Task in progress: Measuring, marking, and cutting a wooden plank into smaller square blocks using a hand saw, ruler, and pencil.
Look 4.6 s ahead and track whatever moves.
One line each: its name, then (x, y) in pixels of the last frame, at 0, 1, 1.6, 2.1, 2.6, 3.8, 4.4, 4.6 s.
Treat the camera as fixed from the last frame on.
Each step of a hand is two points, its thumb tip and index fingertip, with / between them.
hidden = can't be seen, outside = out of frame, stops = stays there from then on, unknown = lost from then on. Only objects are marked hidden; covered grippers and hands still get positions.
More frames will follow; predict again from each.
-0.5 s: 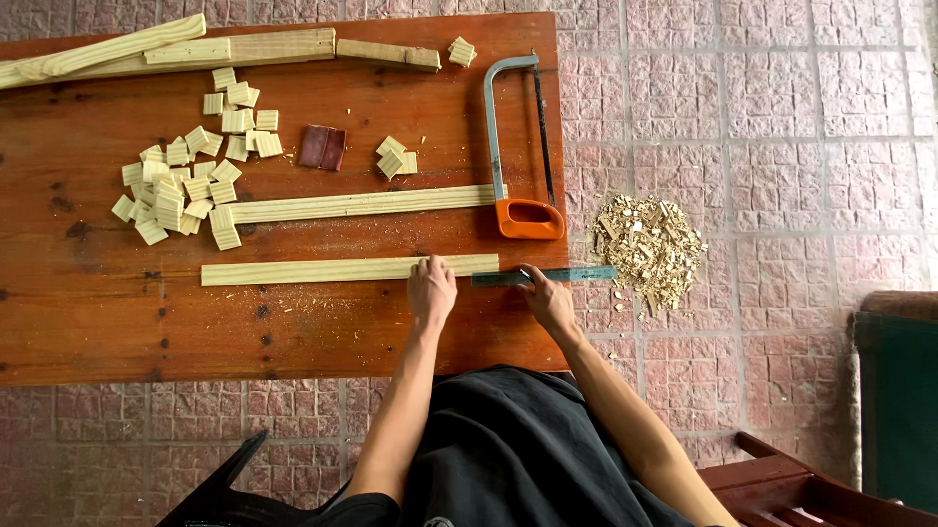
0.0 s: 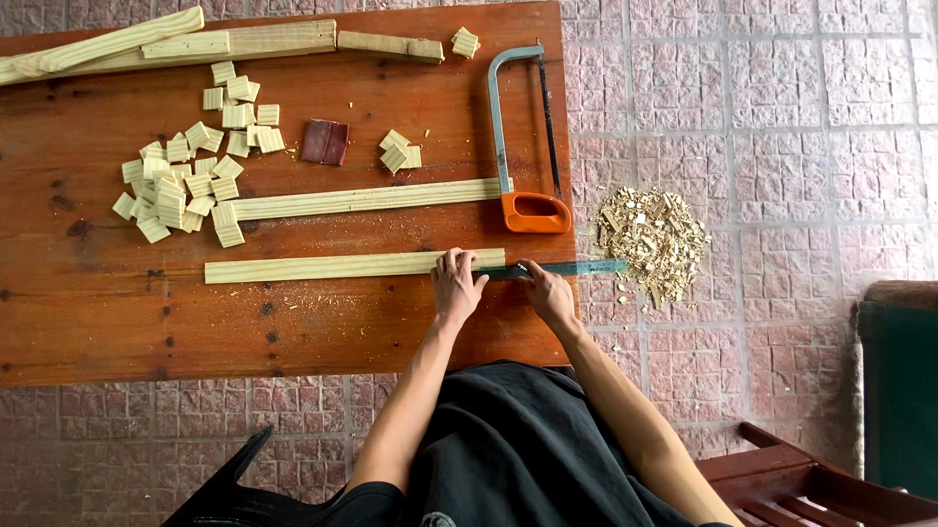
dark pencil: (525, 269) (526, 270) (540, 257) (520, 254) (514, 257) (514, 258) (529, 249) (552, 249)
left hand: (486, 278)/(474, 262) (490, 278)/(469, 242) stops
right hand: (519, 280)/(518, 266) (523, 281)/(521, 268) (532, 247)/(516, 268) (496, 260)/(502, 254) (494, 262)/(501, 258) (495, 264)/(502, 260) (507, 250)/(512, 247) (534, 259)/(534, 244)

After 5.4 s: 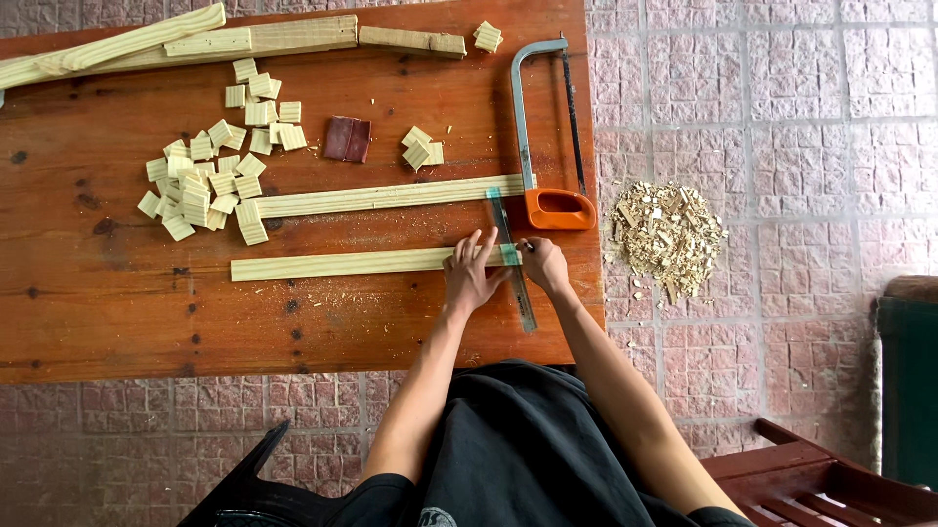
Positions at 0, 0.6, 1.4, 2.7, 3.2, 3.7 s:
dark pencil: (528, 246) (552, 252) (534, 256) (528, 252) (527, 252) (531, 277)
right hand: (520, 241)/(519, 251) (535, 237)/(532, 247) (526, 254)/(526, 250) (516, 249)/(517, 243) (516, 251)/(517, 245) (516, 278)/(518, 273)

